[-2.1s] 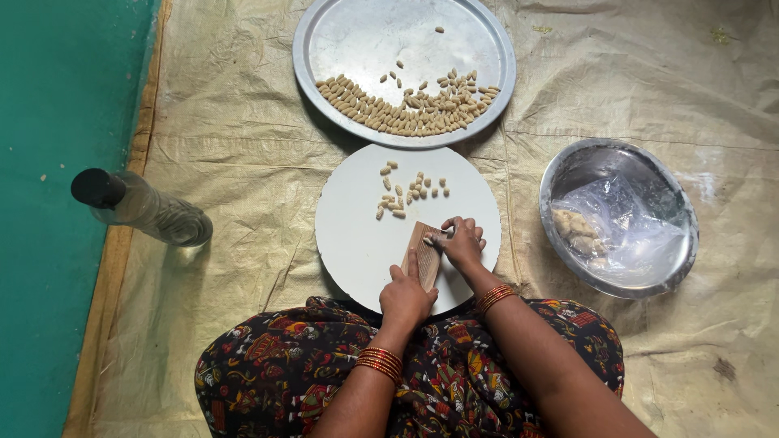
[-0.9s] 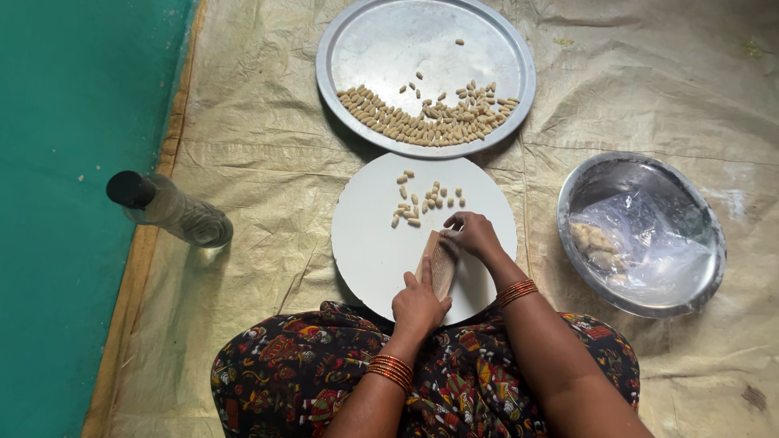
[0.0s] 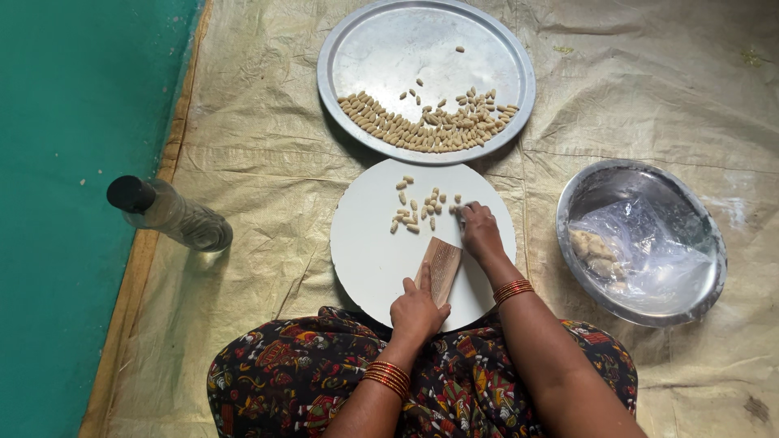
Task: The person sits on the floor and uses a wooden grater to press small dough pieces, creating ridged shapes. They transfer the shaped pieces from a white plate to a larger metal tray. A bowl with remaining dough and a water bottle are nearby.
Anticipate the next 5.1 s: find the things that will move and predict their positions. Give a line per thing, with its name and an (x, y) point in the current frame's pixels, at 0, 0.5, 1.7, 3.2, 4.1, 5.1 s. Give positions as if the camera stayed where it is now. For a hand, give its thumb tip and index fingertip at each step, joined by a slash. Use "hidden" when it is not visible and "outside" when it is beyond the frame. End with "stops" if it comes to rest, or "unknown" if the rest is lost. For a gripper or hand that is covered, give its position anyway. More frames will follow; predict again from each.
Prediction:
small dough piece: (461, 209) (463, 219) (452, 244) (443, 255) (446, 245) (429, 225)
right hand: (462, 219)/(458, 212) (461, 218)/(461, 217) (453, 244)/(452, 236) (439, 253)/(459, 249) (448, 231)/(453, 235) (462, 219)/(460, 215)

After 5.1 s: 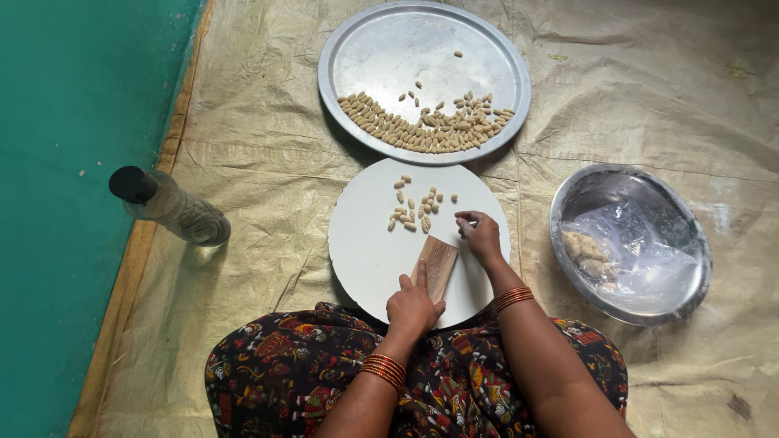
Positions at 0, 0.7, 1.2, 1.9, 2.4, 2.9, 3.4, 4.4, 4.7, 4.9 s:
small dough piece: (460, 220) (462, 229) (445, 252) (440, 254) (443, 244) (447, 242) (441, 236) (428, 222) stops
small dough piece: (435, 208) (435, 208) (435, 208) (435, 208) (435, 208) (435, 208) (436, 208) (454, 229) (448, 245) (441, 255)
right hand: (458, 222)/(457, 218) (461, 224)/(459, 225) (444, 254)/(447, 251) (439, 252)/(455, 251) (444, 239)/(456, 242) (445, 246)/(449, 241) (440, 226)/(432, 204) (452, 229)/(453, 227) (446, 245)/(447, 242) (441, 257)/(449, 255)

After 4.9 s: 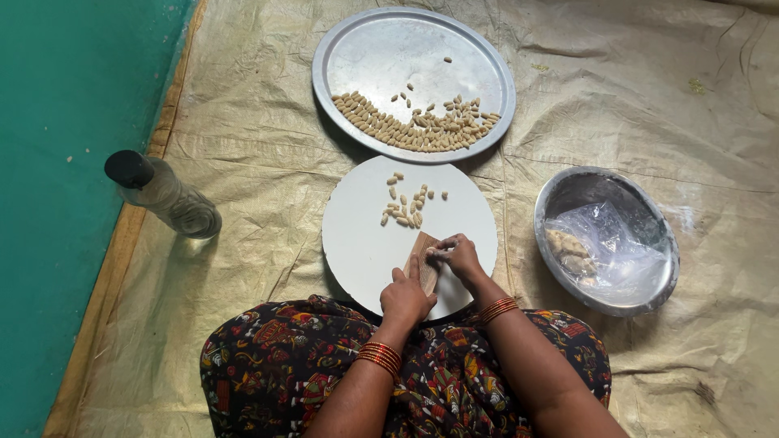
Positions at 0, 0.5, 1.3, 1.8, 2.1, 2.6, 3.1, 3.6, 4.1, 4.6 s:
small dough piece: (431, 251) (429, 249) (432, 242) (435, 239) (439, 237) (419, 217) stops
small dough piece: (444, 196) (444, 196) (444, 196) (444, 196) (444, 196) (444, 196) (449, 209) (453, 223) (440, 249) (434, 252)
right hand: (430, 252)/(438, 251) (429, 247)/(443, 247) (432, 243)/(439, 241) (432, 239)/(441, 241) (437, 237)/(443, 238) (450, 217)/(440, 191) (445, 209)/(447, 207) (453, 222)/(451, 218) (440, 249)/(447, 244) (432, 252)/(446, 253)

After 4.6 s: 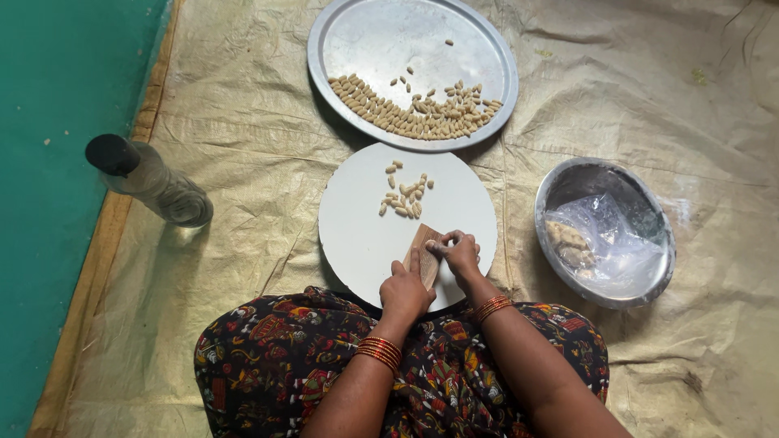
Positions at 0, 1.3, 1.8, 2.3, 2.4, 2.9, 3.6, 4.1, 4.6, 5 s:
small dough piece: (430, 246) (438, 231) hidden hidden hidden hidden hidden hidden hidden hidden
small dough piece: hidden hidden hidden hidden hidden (460, 205) (472, 207) (475, 208) (460, 212) (432, 244)
right hand: (427, 246)/(442, 247) (437, 235)/(443, 234) (439, 197)/(426, 174) (442, 203)/(443, 197) (446, 210)/(449, 198) (458, 207)/(457, 203) (469, 210)/(470, 201) (473, 209)/(473, 198) (458, 216)/(458, 207) (431, 245)/(442, 237)

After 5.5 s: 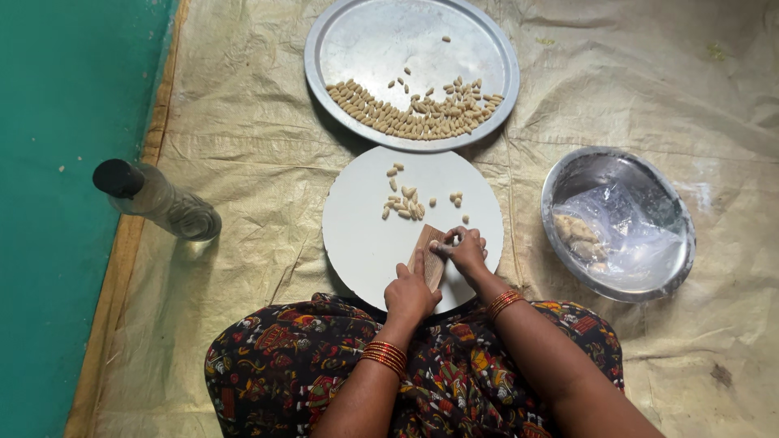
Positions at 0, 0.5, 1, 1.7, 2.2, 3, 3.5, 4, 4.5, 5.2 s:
small dough piece: (432, 202) (432, 202) (432, 202) (444, 210) (453, 215) (434, 251) (436, 242) (438, 236) (443, 226) (425, 187)
small dough piece: (433, 246) (437, 235) (439, 235) (420, 210) stops
right hand: (430, 247)/(448, 244) (435, 230)/(448, 231) (436, 241)/(445, 232) (443, 215)/(440, 210) (450, 213)/(450, 215) (431, 253)/(444, 247) (435, 239)/(449, 239) (444, 223)/(446, 230) (440, 227)/(449, 229) (457, 210)/(457, 209)

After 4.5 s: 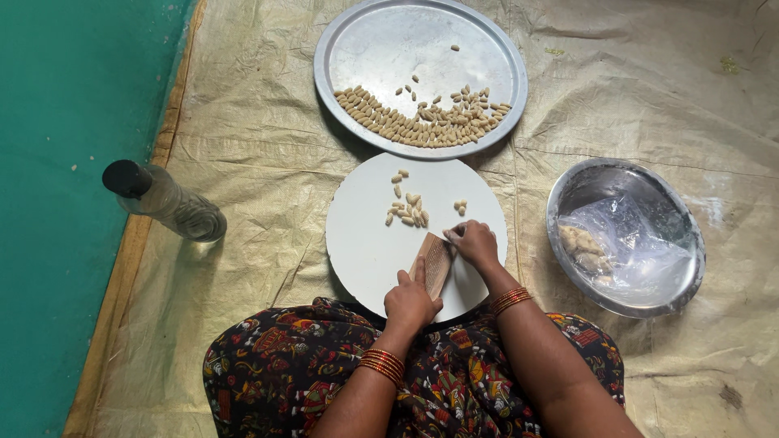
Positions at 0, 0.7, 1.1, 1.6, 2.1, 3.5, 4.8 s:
small dough piece: (448, 234) (431, 194) stops
small dough piece: hidden (465, 220) (465, 222) (451, 241) (435, 259) (443, 207) (443, 207)
small dough piece: (456, 206) (456, 206) (456, 206) (456, 206) (456, 206) (455, 209) (442, 260)
right hand: (445, 234)/(454, 237) (462, 218)/(463, 217) (463, 221)/(463, 222) (450, 241)/(452, 240) (432, 259)/(452, 256) (461, 218)/(453, 210) (440, 257)/(454, 252)

